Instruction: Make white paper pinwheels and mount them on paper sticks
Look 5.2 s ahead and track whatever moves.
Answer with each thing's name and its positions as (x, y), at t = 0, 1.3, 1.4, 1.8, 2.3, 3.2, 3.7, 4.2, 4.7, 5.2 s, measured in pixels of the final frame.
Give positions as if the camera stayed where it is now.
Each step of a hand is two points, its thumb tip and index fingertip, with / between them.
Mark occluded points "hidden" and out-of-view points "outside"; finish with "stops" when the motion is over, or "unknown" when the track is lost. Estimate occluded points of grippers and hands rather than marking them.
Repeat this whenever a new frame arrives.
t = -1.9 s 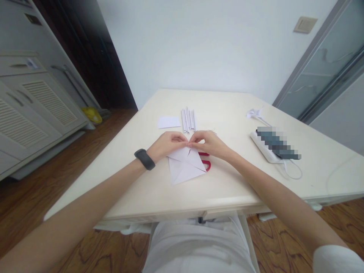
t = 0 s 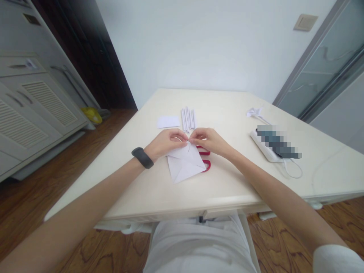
white paper square with diagonal cuts: (185, 161) (186, 162) (186, 161) (185, 161) (184, 158) (192, 155) stops

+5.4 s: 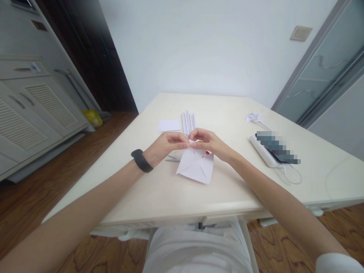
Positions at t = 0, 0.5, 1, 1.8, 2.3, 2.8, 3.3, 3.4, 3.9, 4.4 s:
white paper square with diagonal cuts: (196, 164) (196, 164) (197, 165) (197, 163) (198, 164) (195, 152) (193, 150) (193, 152) (193, 167) (192, 164)
left hand: (190, 145)/(187, 147) (190, 146)/(187, 148) (191, 148)/(189, 149) (191, 147)/(190, 149) (193, 147)/(193, 149) (187, 141)/(186, 143) (179, 131)/(181, 138) (179, 129)/(180, 141) (190, 137)/(196, 148) (192, 151)/(190, 151)
right hand: (192, 146)/(192, 142) (193, 148)/(194, 145) (193, 147)/(194, 145) (194, 144)/(193, 146) (195, 143)/(196, 148) (197, 140)/(197, 144) (198, 141)/(199, 143) (196, 145)/(197, 146) (193, 155)/(190, 152) (194, 147)/(195, 147)

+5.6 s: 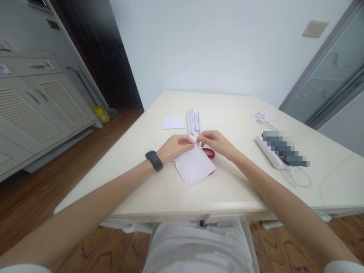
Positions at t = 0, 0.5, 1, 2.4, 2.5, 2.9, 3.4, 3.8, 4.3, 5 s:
white paper square with diagonal cuts: (194, 163) (194, 163) (194, 165) (194, 163) (194, 163) (192, 162) (191, 161) (193, 160) (199, 161) (202, 161)
right hand: (200, 138)/(198, 145) (198, 142)/(198, 146) (197, 145)/(199, 148) (199, 142)/(200, 147) (199, 144)/(200, 147) (199, 143)/(199, 146) (200, 144)/(198, 145) (200, 142)/(198, 143) (198, 141)/(197, 143) (197, 143)/(197, 140)

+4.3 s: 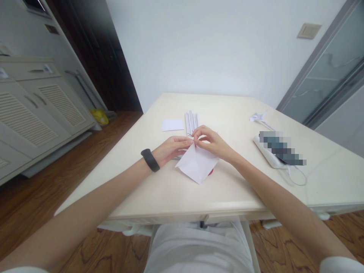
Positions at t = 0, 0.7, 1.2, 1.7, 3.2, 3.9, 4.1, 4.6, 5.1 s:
white paper square with diagonal cuts: (198, 162) (201, 162) (200, 162) (204, 160) (203, 161) (206, 161) (207, 162) (205, 157) (201, 154)
right hand: (196, 142)/(195, 144) (195, 144)/(195, 141) (194, 145)/(195, 143) (206, 131)/(204, 130) (196, 147)/(193, 141) (203, 134)/(199, 132) (204, 134)/(200, 132) (205, 133)/(202, 132) (201, 145)/(202, 146)

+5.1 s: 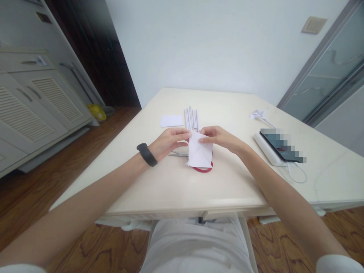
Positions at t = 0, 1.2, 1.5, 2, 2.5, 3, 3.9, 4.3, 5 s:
white paper square with diagonal cuts: (200, 150) (198, 152) (196, 151) (194, 158) (197, 160) (198, 161) (197, 160) (197, 160) (198, 156)
left hand: (192, 135)/(193, 138) (190, 131)/(194, 137) (191, 137)/(191, 139) (194, 136)/(196, 143) (193, 143)/(194, 144) (195, 143)/(195, 148) (195, 143)/(195, 146) (195, 142)/(195, 146) (193, 139)/(194, 142)
right hand: (201, 141)/(201, 142) (202, 139)/(201, 141) (203, 137)/(201, 138) (201, 138)/(199, 141) (200, 140)/(199, 141) (198, 142)/(196, 143) (199, 137)/(196, 141) (197, 141)/(195, 142) (202, 138)/(192, 141)

